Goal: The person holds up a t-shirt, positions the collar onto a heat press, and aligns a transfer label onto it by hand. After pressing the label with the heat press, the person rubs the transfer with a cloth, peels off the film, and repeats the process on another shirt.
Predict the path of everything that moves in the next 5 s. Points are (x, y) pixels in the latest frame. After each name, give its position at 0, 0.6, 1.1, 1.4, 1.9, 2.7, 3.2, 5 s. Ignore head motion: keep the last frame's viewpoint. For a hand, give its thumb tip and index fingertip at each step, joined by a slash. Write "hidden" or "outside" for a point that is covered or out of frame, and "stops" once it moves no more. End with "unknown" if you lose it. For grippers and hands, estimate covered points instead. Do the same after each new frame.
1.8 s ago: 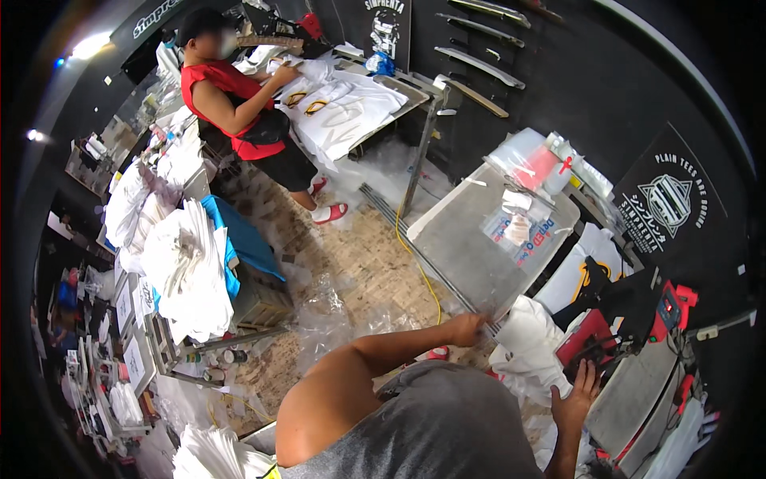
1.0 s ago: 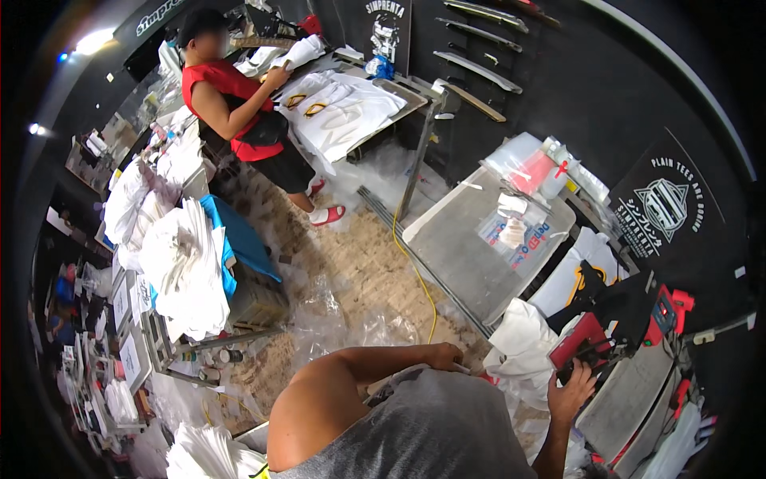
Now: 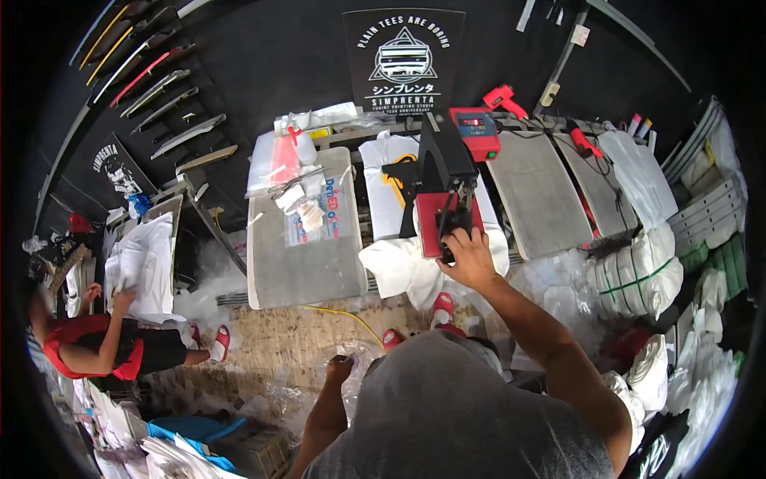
small white cloth: hidden hidden hidden hidden hidden hidden (340, 296) (434, 241)
left hand: (353, 356)/(347, 355) (367, 356)/(363, 354) (365, 354)/(362, 353) (364, 355)/(361, 352) (359, 355)/(358, 355) (357, 357)/(355, 355) (342, 297)/(340, 289) (431, 235)/(434, 225)
right hand: (441, 259)/(445, 240) (444, 255)/(447, 233) (445, 254)/(448, 232) (444, 256)/(447, 234) (436, 258)/(439, 239) (444, 262)/(445, 241) (461, 112)/(462, 88) unknown

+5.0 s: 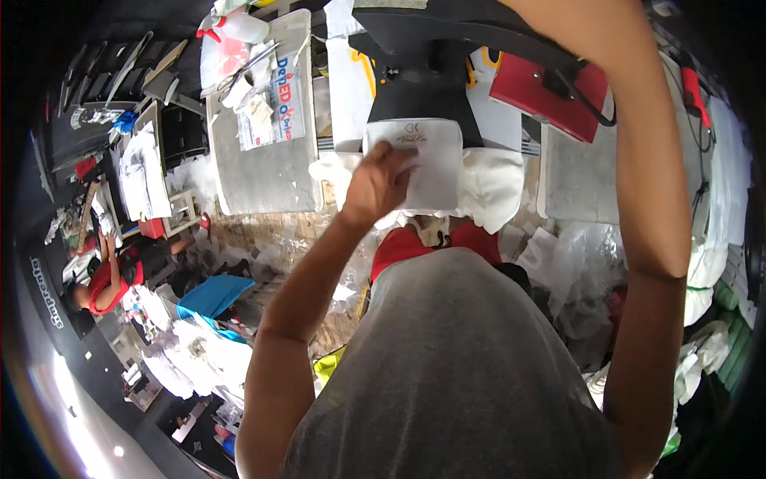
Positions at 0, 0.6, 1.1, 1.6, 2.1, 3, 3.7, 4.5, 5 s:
red and black heat press head with lever: hidden (550, 91) (550, 91) (547, 97) (430, 153) (433, 139) (415, 131) (439, 135) (444, 131)
small white cloth: (401, 171) (354, 249) (314, 270) (310, 278) (319, 251) (264, 165) (311, 202) (310, 191) (275, 136)
clear transfer film: (412, 140) (421, 141) (431, 202) hidden hidden hidden hidden hidden hidden
left hand: (400, 159)/(408, 146) (374, 238)/(377, 226) (334, 254)/(331, 247) (329, 260)/(327, 254) (339, 236)/(337, 232) (286, 150)/(280, 144) (314, 182)/(316, 174) (314, 174)/(318, 167) (298, 135)/(290, 123)

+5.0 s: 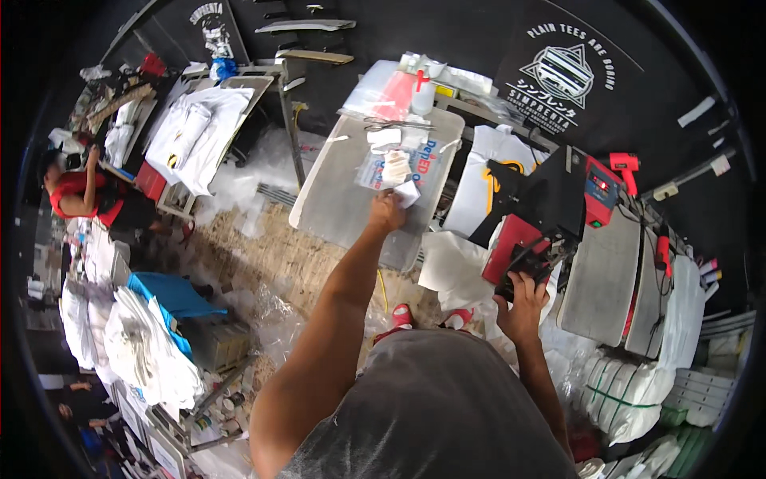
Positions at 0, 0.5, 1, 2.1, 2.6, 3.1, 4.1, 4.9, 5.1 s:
red and black heat press head with lever: (522, 251) (522, 249) (527, 235) (531, 238) (524, 244) (520, 252) (606, 193) stops
white t-shirt with gold neck label: (462, 271) (462, 271) (462, 271) (462, 271) (462, 271) (462, 271) (491, 281) (488, 296) (494, 308)
left hand: (400, 206)/(398, 192) (385, 280)/(388, 277) (355, 337)/(355, 338) (375, 289)/(374, 292) (361, 350)/(359, 350) (370, 291)/(371, 289) (481, 223)/(484, 235) (470, 308)/(477, 297) (465, 321)/(473, 309)
right hand: (499, 296)/(512, 271) (501, 290)/(516, 265) (511, 279)/(523, 254) (510, 284)/(526, 259) (500, 289)/(510, 261) (498, 321)/(513, 291) (616, 221)/(617, 209) (521, 326)/(521, 315) (531, 339)/(537, 329)

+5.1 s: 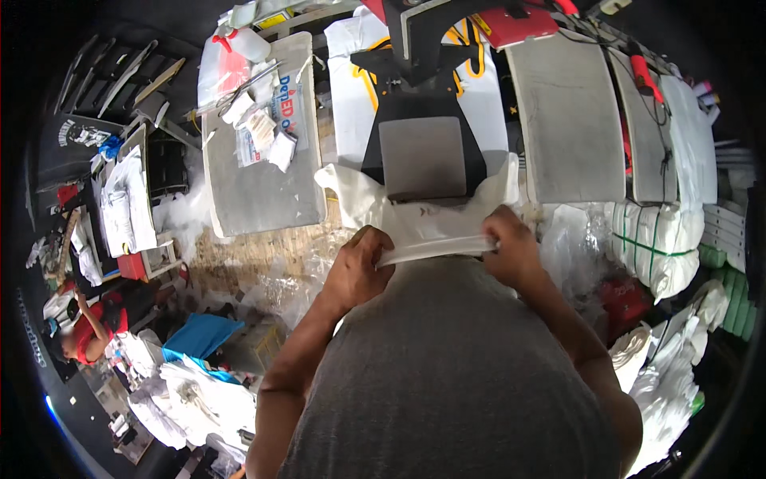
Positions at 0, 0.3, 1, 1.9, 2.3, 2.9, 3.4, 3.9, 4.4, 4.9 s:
white t-shirt with gold neck label: (427, 220) (435, 261) (455, 419) (561, 275) (582, 285) (604, 184) (592, 159) stops
left hand: (387, 259)/(387, 245) (367, 279)/(368, 271) unknown
right hand: (484, 247)/(486, 234) (519, 278)/(523, 263) unknown

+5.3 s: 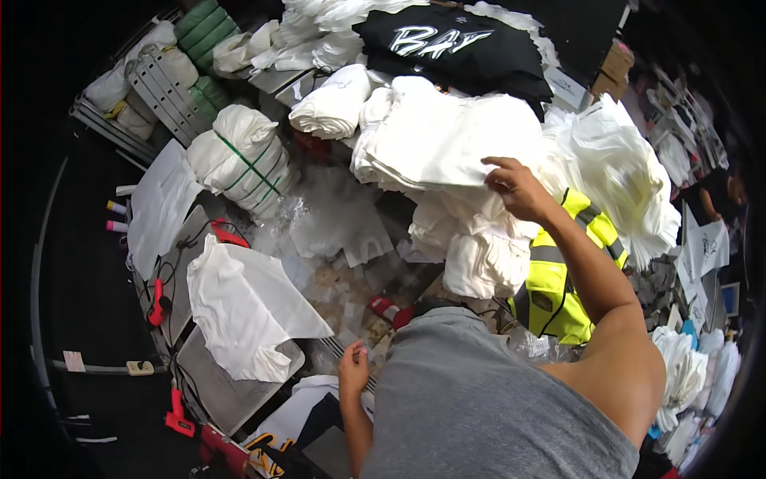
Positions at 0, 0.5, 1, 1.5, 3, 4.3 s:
plain white t-shirt: (455, 141) (465, 168) (395, 175) (313, 225) (392, 394) (362, 426)
left hand: (363, 348)/(358, 341) (363, 349)/(361, 345) (325, 354)/(295, 338) (252, 384)/(243, 374) (449, 475)/(441, 477) (360, 478)/outside
right hand: (493, 187)/(489, 182) (524, 131)/(534, 132) (401, 285)/(378, 275) (224, 188)/(207, 191) (306, 343)/(304, 345) (304, 426)/(304, 427)

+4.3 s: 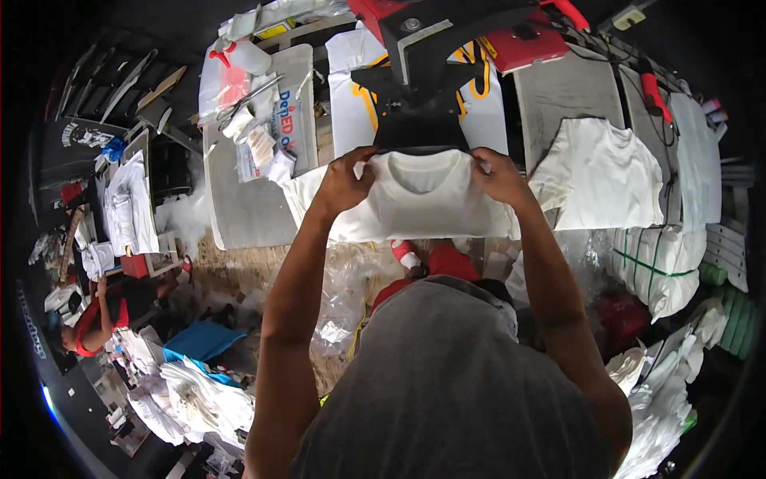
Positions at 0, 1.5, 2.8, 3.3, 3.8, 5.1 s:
left hand: (364, 163)/(371, 146) (365, 141)/(364, 143) (391, 261)/(402, 237) (404, 250)/(413, 232) (399, 241)/(399, 238) (251, 141)/(249, 139)
right hand: (477, 162)/(474, 155) (471, 137)/(475, 135) (446, 227)/(448, 219) (468, 240)/(461, 230) (452, 188)/(450, 176) (462, 265)/(465, 254)

